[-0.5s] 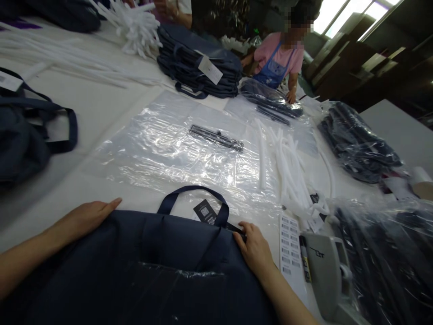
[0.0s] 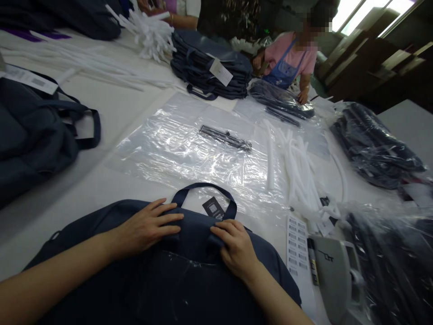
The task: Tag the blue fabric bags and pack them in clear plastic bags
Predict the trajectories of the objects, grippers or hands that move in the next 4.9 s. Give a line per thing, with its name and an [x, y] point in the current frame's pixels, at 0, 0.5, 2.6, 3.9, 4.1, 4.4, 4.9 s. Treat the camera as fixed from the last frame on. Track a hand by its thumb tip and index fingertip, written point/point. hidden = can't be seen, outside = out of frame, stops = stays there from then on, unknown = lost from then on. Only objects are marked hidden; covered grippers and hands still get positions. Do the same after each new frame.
navy blue fabric bag: [179, 275] [184, 271] hidden [224, 274] stops
black hang tag with QR code: [214, 209] [214, 209] [261, 233] [257, 236] [262, 251] [261, 244] [253, 220]
white barcode hang tag: hidden hidden [248, 216] [229, 227] [229, 225] [237, 217] hidden
left hand: [165, 229]/[183, 230] [161, 227]/[174, 233] [241, 212]/[227, 218] [230, 221]/[229, 220] [228, 218]/[220, 219] [234, 211]/[231, 201] [244, 199]/[242, 198]
right hand: [223, 238]/[211, 226] [224, 287]/[210, 271] [258, 257]/[257, 243] [258, 252]/[252, 255] [258, 259]/[249, 257] [255, 249]/[247, 243] [256, 227]/[248, 223]

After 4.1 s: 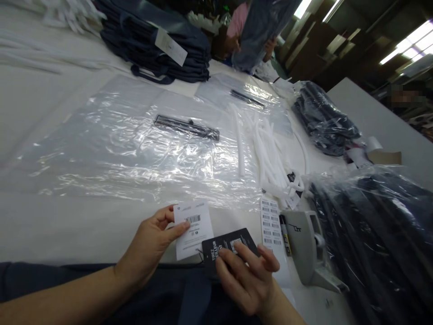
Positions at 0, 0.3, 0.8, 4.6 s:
navy blue fabric bag: [176, 302] [176, 302] [176, 302] [143, 289]
black hang tag with QR code: [229, 252] [229, 243] [221, 215] hidden
white barcode hang tag: [194, 228] [199, 219] hidden hidden
left hand: [191, 222]/[183, 224] [195, 213]/[192, 201] [209, 195]/[210, 193] unknown
right hand: [225, 262]/[217, 261] [223, 250]/[214, 245] [223, 224]/[215, 221] [234, 233]/[235, 243]

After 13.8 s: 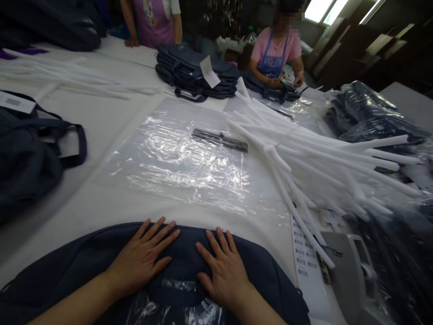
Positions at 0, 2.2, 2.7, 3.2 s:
right hand: [200, 279]/[196, 244] [267, 255]/[267, 236] outside [263, 205]/[260, 194]

